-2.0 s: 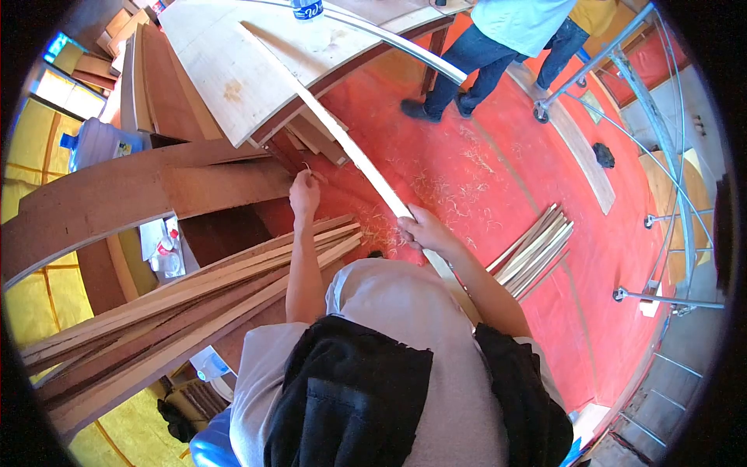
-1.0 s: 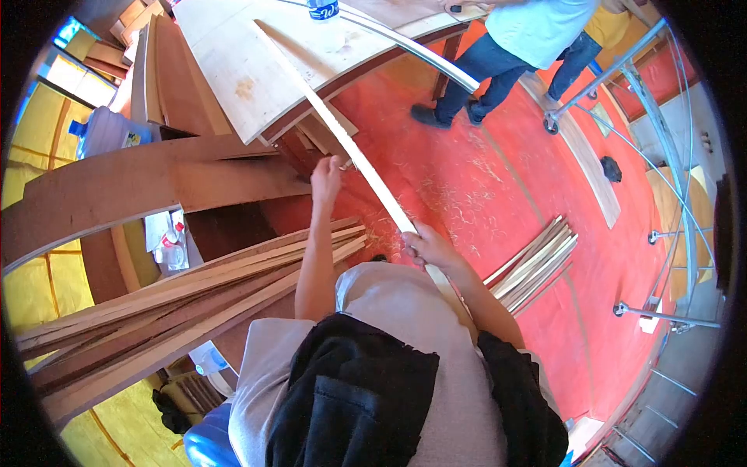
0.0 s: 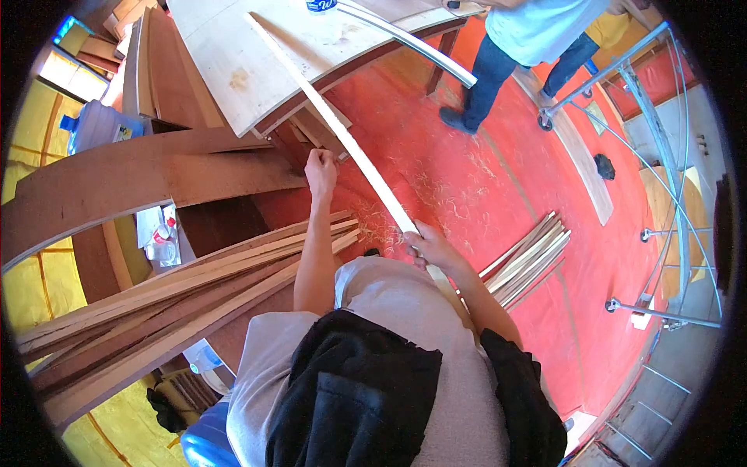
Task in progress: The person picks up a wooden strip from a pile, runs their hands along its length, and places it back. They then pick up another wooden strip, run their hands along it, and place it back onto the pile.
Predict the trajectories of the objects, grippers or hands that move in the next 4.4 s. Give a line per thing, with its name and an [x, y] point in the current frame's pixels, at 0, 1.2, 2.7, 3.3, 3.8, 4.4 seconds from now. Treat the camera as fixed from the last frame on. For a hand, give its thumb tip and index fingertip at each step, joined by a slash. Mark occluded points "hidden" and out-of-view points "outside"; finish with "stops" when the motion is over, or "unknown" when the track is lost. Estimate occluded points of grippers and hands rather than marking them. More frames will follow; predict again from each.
long pale wooden strip: [381, 187] [378, 183] [391, 190] [392, 191] [388, 197] [391, 199]
left hand: [330, 154]/[333, 157] [356, 147]/[355, 145] [373, 138]/[373, 136] [368, 158]/[368, 154] [365, 129]/[361, 133] [368, 159]/[368, 158]
right hand: [405, 236]/[402, 235] [409, 238]/[409, 241] [445, 269]/[444, 273] [449, 272]/[445, 273] [445, 282]/[442, 278] [450, 282]/[447, 279]

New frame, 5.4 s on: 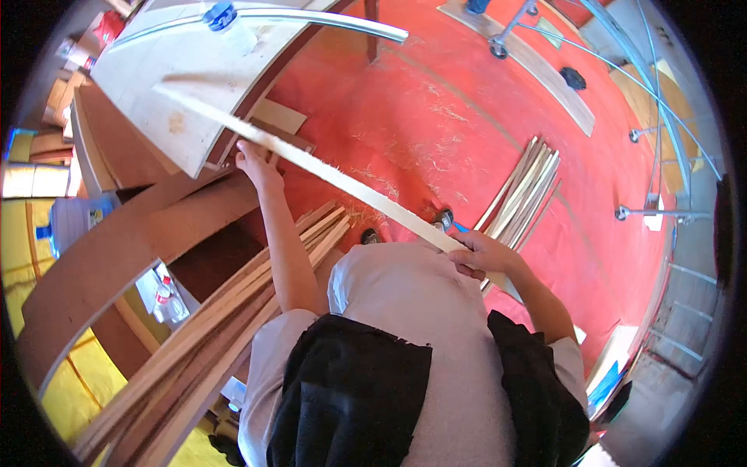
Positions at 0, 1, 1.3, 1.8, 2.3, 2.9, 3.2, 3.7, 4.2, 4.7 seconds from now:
long pale wooden strip: [344, 183] [404, 59] [489, 80] [478, 63] [517, 78] [489, 84] [484, 94] [489, 89] [488, 81] [491, 83]
left hand: [239, 141]/[248, 143] outside outside outside outside [532, 5]/outside [534, 19]/[524, 20] [535, 36]/[530, 40] [532, 48]/[525, 49] [532, 50]/[528, 54]
right hand: [449, 254]/[445, 255] [459, 167]/[461, 161] [527, 128]/[531, 125] [482, 167]/[477, 161] [478, 160]/[482, 158] [483, 143]/[485, 139] [481, 139]/[486, 134] [482, 145]/[480, 139] [488, 139]/[498, 139] [487, 146]/[483, 141]

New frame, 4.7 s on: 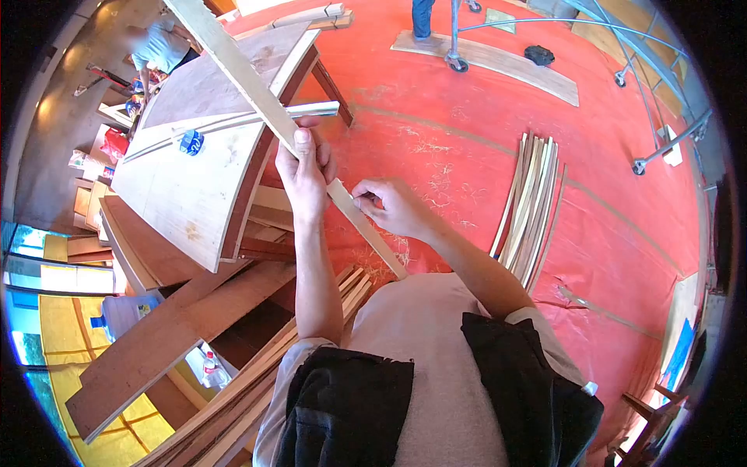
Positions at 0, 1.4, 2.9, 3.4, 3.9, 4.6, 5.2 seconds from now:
long pale wooden strip: [313, 161] [321, 117] [355, 82] [376, 90] [361, 105] [356, 110] [334, 122]
left hand: [299, 128]/[319, 121] [327, 135]/[340, 134] [372, 158]/[381, 161] [386, 165]/[392, 170] [375, 167]/[382, 173] [376, 183]/[382, 188] [358, 193]/[367, 195]
right hand: [358, 202]/[356, 198] [356, 130]/[355, 124] [358, 68]/[366, 69] [440, 5]/[439, 10] [379, 138]/[385, 133] [359, 100]/[372, 111] [416, 36]/[421, 67]

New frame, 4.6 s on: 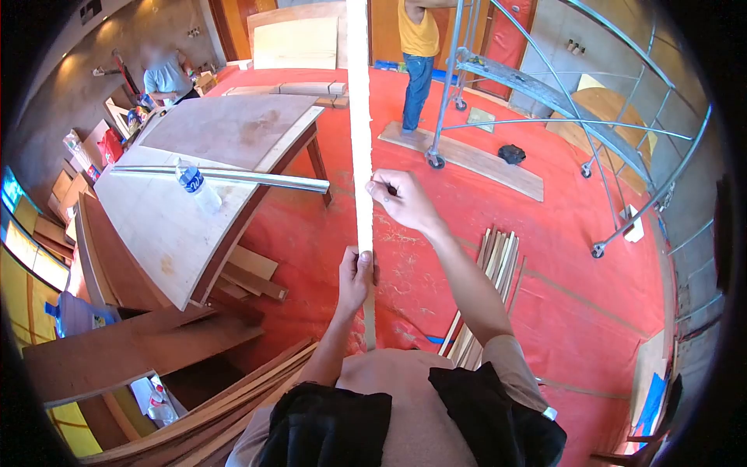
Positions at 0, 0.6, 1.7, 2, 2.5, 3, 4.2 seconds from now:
long pale wooden strip: [363, 193] [339, 198] [350, 175] [359, 193] [331, 173] [365, 170] [386, 171]
left hand: [366, 253]/[369, 258] [348, 260]/[354, 263] [355, 183]/[358, 182] [366, 201]/[366, 198] [340, 184]/[343, 182] [370, 185]/[372, 182] [390, 185]/[387, 187]
right hand: [370, 186]/[377, 196] [422, 147]/[420, 170] [369, 228]/[371, 229] [378, 239]/[382, 242] [401, 230]/[410, 237] [377, 201]/[387, 201] [397, 220]/[395, 224]

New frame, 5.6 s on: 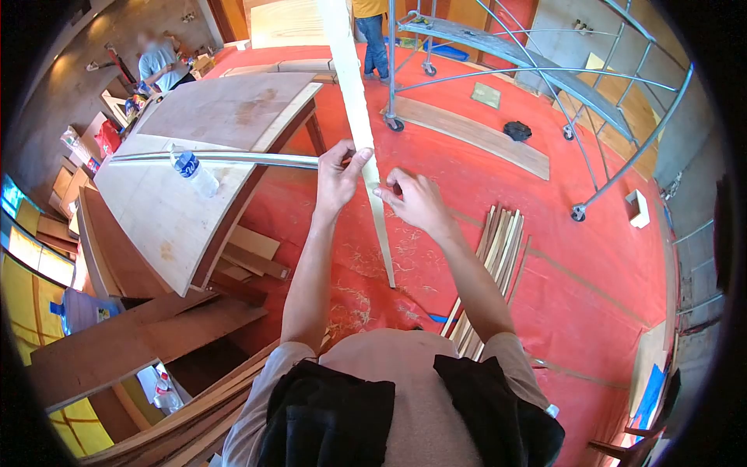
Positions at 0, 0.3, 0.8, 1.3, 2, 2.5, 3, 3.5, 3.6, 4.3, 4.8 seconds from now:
long pale wooden strip: [363, 142] [371, 143] [360, 138] [382, 148] [390, 152] [393, 152] [401, 147] [373, 150] [376, 152] [390, 152] [383, 149]
left hand: [369, 152]/[367, 153] [375, 157]/[373, 156] [366, 149]/[366, 151] [388, 163]/[385, 162] [397, 167]/[392, 169] [397, 169]/[392, 169] [412, 171]/[400, 173] [382, 164]/[375, 174] [385, 167]/[380, 175] [399, 185]/[385, 191] [393, 187]/[383, 190]
right hand: [380, 190]/[396, 190] [382, 189]/[392, 191] [428, 162]/[439, 177] [394, 190]/[404, 187] [410, 204]/[417, 201] [411, 207]/[414, 204] [413, 200]/[421, 194] [470, 163]/[469, 158] [437, 185]/[434, 181] [409, 137]/[412, 133] [412, 115]/[414, 112]

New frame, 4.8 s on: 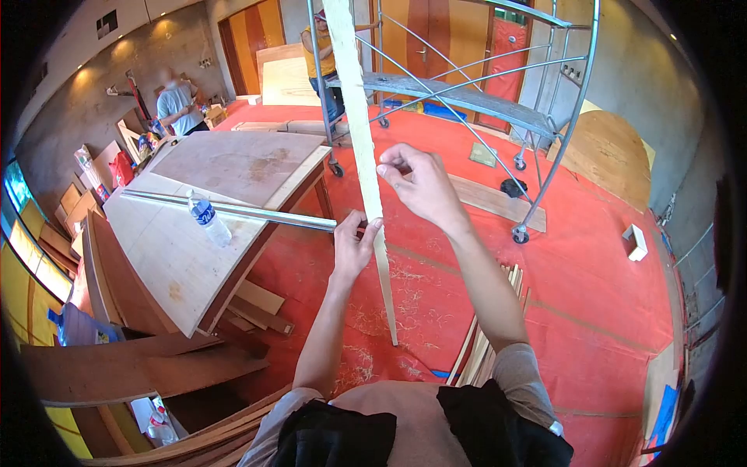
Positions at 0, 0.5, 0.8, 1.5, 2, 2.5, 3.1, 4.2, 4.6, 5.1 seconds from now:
long pale wooden strip: [370, 190] [368, 189] [364, 189] [366, 188] [368, 186] [369, 176] [349, 160] [325, 163] [323, 155] [328, 151]
left hand: [379, 220]/[372, 224] [378, 222]/[372, 224] [376, 221]/[370, 224] [376, 225]/[370, 226] [381, 234]/[375, 234] [375, 229]/[371, 230] [367, 228]/[362, 229] [339, 215]/[336, 220] [348, 216]/[344, 219] [354, 218]/[350, 220]
right hand: [386, 165]/[388, 163] [380, 169]/[384, 168] [406, 136]/[413, 141] [397, 120]/[400, 110] [374, 104]/[379, 101] [515, 57]/[507, 68] [333, 80]/[355, 82] outside [309, 67]/[329, 61] [311, 27]/[330, 29]

